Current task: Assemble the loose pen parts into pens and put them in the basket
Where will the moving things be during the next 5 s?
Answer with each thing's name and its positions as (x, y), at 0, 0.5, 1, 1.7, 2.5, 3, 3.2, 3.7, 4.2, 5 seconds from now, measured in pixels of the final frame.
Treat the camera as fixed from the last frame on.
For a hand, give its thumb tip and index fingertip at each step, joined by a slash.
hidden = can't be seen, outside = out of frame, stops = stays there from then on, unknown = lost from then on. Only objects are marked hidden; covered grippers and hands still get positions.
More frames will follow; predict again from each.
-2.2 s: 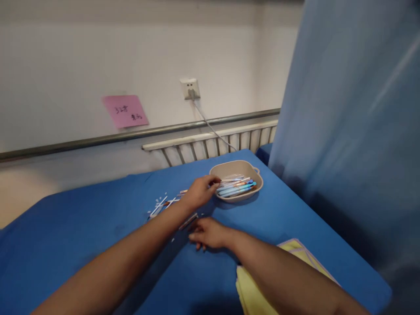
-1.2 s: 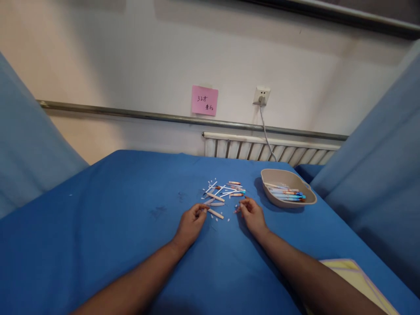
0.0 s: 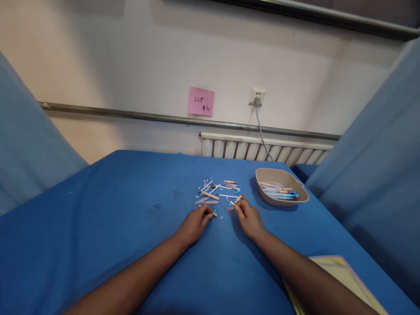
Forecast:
peach tapered pen barrel: (213, 213) hidden hidden hidden (214, 211) (218, 211) (217, 210) (220, 215) (237, 228) (225, 217)
white ink refill: hidden (229, 208) (229, 209) (230, 215) (231, 214) (231, 215) (231, 215) (230, 218) (245, 227) (232, 217)
left hand: (215, 216)/(214, 218) (223, 205)/(221, 204) (223, 206)/(222, 206) (229, 217)/(226, 205) (215, 210)/(214, 209) (218, 211)/(216, 210) (217, 211)/(216, 210) (220, 215)/(219, 214) (238, 230)/(239, 233) (228, 219)/(228, 219)
right hand: (237, 206)/(235, 209) (235, 211)/(232, 213) (235, 212)/(231, 213) (234, 218)/(225, 211) (234, 216)/(227, 212) (235, 218)/(227, 214) (235, 217)/(227, 213) (234, 220)/(226, 217) (241, 205)/(233, 210) (232, 215)/(233, 217)

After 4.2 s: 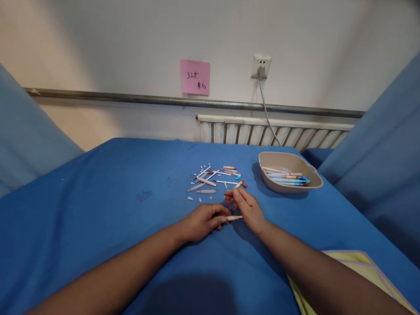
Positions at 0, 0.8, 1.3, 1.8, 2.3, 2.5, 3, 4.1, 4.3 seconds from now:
peach tapered pen barrel: (231, 218) (218, 206) (208, 200) (202, 189) (204, 198) (201, 192) (201, 202) hidden hidden
white ink refill: (240, 217) (226, 206) (223, 204) (226, 201) (228, 196) (228, 197) (228, 198) (227, 200) (224, 203)
left hand: (231, 220)/(233, 223) (220, 208)/(221, 208) (214, 204)/(215, 198) (206, 191)/(202, 179) (205, 200)/(212, 188) (203, 197)/(208, 187) (202, 200)/(209, 190) (210, 201)/(208, 203) (209, 200)/(209, 202)
right hand: (234, 192)/(226, 198) (226, 204)/(227, 206) (229, 208)/(226, 206) (232, 207)/(230, 210) (231, 202)/(229, 202) (231, 202)/(230, 202) (231, 203)/(229, 203) (230, 205)/(227, 203) (229, 207)/(228, 208)

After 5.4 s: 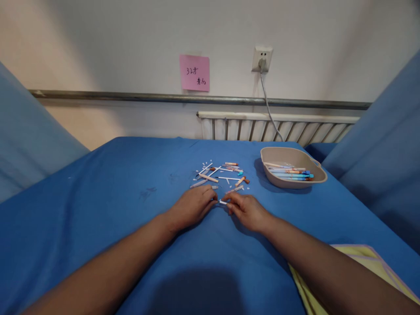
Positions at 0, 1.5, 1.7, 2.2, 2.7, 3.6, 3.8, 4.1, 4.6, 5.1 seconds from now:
peach tapered pen barrel: hidden (205, 196) (206, 197) (213, 195) (214, 199) (234, 226) (234, 223) (220, 198) (207, 198) (206, 199)
white ink refill: (223, 202) (221, 205) (222, 205) (226, 201) (230, 204) (245, 223) (246, 220) (228, 190) (216, 181) (217, 183)
left hand: (217, 203)/(216, 204) (207, 179)/(204, 187) (208, 180)/(205, 188) (217, 192)/(216, 189) (220, 199)/(215, 200) (238, 230)/(247, 230) (239, 228)/(248, 227) (223, 203)/(229, 194) (214, 193)/(218, 184) (214, 194)/(218, 186)
right hand: (229, 207)/(221, 204) (226, 208)/(216, 205) (226, 208)/(216, 205) (229, 204)/(224, 204) (232, 199)/(231, 202) (242, 182)/(231, 190) (250, 174)/(235, 185) (243, 182)/(240, 180) (239, 196)/(234, 188) (240, 190)/(236, 189)

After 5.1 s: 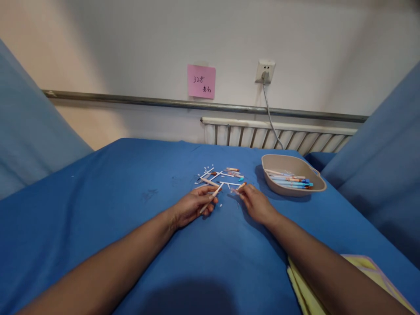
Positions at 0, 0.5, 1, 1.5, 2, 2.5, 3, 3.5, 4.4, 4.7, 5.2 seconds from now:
peach tapered pen barrel: (208, 202) (207, 200) (213, 197) (219, 203) (221, 207) (222, 209) (214, 213) (223, 209) (215, 194) (216, 195) (217, 197)
white ink refill: (219, 187) (218, 187) (221, 191) (228, 199) (230, 203) (230, 204) (230, 205) (230, 206) (221, 191) (222, 192) (223, 193)
peach pen barrel with brown end: (241, 186) (241, 186) (241, 186) (241, 186) (241, 186) (241, 186) (241, 186) (241, 186) (239, 187) (245, 192) (245, 197)
translucent pink pen tube: (237, 192) (241, 196) (241, 195) (239, 195) (241, 198) (240, 199) (241, 199) (241, 200) hidden hidden (248, 204)
left hand: (216, 198)/(220, 190) (215, 196)/(219, 189) (219, 199)/(222, 193) (222, 206)/(229, 200) (225, 211)/(230, 207) (224, 211)/(228, 213) (222, 211)/(227, 212) (225, 208)/(231, 209) (218, 196)/(221, 195) stops
right hand: (242, 195)/(237, 194) (247, 192)/(245, 196) (245, 189)/(246, 194) (243, 189)/(244, 194) (236, 197)/(237, 201) (236, 201)/(235, 201) (236, 202)/(235, 203) (235, 202)/(235, 205) (247, 193)/(239, 182) (247, 193)/(244, 190) (248, 189)/(246, 191)

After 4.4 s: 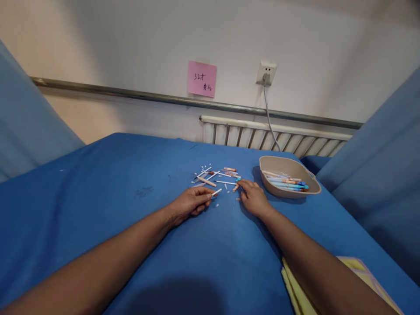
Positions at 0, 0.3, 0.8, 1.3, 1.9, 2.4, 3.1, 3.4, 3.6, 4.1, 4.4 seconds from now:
peach tapered pen barrel: (212, 194) (213, 195) (214, 197) (214, 195) (215, 202) (218, 209) (218, 211) stops
white ink refill: (218, 191) (219, 192) (221, 193) (221, 192) (223, 198) hidden hidden hidden hidden hidden hidden
peach pen barrel with brown end: (236, 187) (242, 193) (241, 198) (239, 196) (232, 197) (230, 205) (226, 210) (226, 210) (231, 207) stops
left hand: (215, 196)/(218, 195) (216, 197)/(218, 196) (217, 198)/(219, 197) (218, 198)/(219, 195) (219, 203)/(221, 203) (224, 213)/(224, 210) (225, 214)/(223, 214) (225, 214)/(223, 214) (225, 214)/(224, 213) stops
right hand: (244, 193)/(237, 183) (244, 193)/(241, 191) (245, 190)/(242, 192) (241, 198)/(240, 195) (235, 196)/(230, 197) (230, 206)/(225, 206) (227, 208)/(226, 210) (227, 211)/(228, 214) (225, 212)/(226, 209) (226, 211)/(229, 214) (224, 211)/(226, 212)

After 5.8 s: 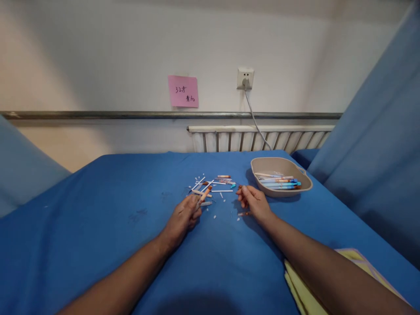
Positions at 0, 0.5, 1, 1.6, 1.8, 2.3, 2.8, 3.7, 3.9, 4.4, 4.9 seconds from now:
peach tapered pen barrel: (198, 203) (212, 223) (211, 226) (213, 226) (212, 219) (206, 214) stops
peach pen barrel with brown end: (205, 193) (222, 219) (224, 220) (227, 221) (222, 213) (216, 207) (215, 205) (217, 206) (215, 207) (213, 202) (214, 203)
left hand: (198, 196)/(203, 205) (214, 214)/(212, 226) (222, 227)/(219, 225) (220, 227)/(220, 232) (216, 218)/(217, 224) (211, 213)/(213, 216) (211, 211)/(212, 214) (212, 212)/(213, 216) (212, 212)/(213, 219) (210, 208)/(211, 213) (212, 209)/(213, 212)
right hand: (243, 186)/(238, 194) (221, 224)/(218, 223) (220, 221)/(222, 226) (233, 200)/(231, 204) (227, 198)/(226, 197) (223, 198)/(221, 196) (229, 195)/(225, 198) (223, 199)/(227, 202) (222, 198)/(226, 202) (242, 191)/(235, 186) (238, 191)/(238, 190)

